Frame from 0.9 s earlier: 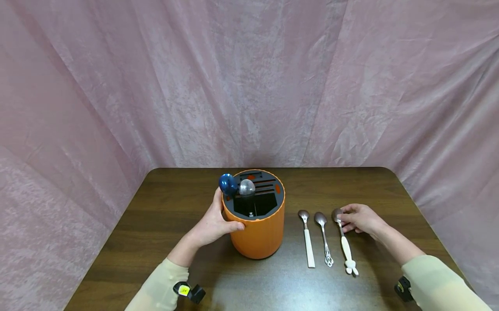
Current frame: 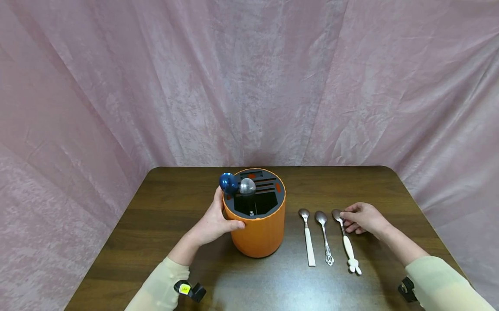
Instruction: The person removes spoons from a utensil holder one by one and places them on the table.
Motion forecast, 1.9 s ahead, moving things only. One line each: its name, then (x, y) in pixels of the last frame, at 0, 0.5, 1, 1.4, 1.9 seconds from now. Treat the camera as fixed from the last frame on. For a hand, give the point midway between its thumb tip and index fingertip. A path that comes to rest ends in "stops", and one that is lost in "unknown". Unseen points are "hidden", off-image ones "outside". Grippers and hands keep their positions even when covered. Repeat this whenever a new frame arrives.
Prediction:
right hand: (340, 213) (347, 195) (341, 175) (328, 169) (306, 166)

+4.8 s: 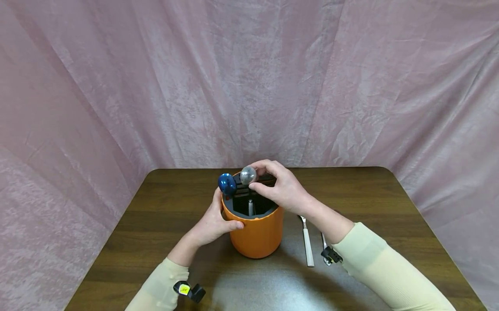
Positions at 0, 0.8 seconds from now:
right hand: (247, 178) (251, 167)

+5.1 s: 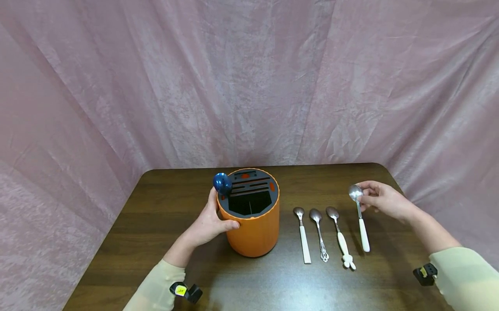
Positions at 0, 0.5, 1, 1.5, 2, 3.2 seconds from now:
spoon with rounded plain white handle: (360, 219) (362, 230) (359, 235) stops
right hand: (352, 192) (352, 204) (348, 210) (347, 211) (349, 212) (347, 178)

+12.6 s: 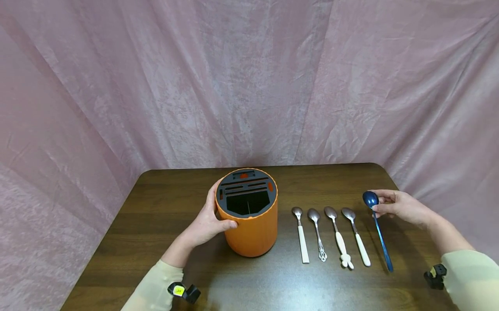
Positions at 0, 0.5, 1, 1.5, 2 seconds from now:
long blue metallic spoon: (379, 231) (379, 238) stops
right hand: (367, 199) (366, 206) (363, 210) stops

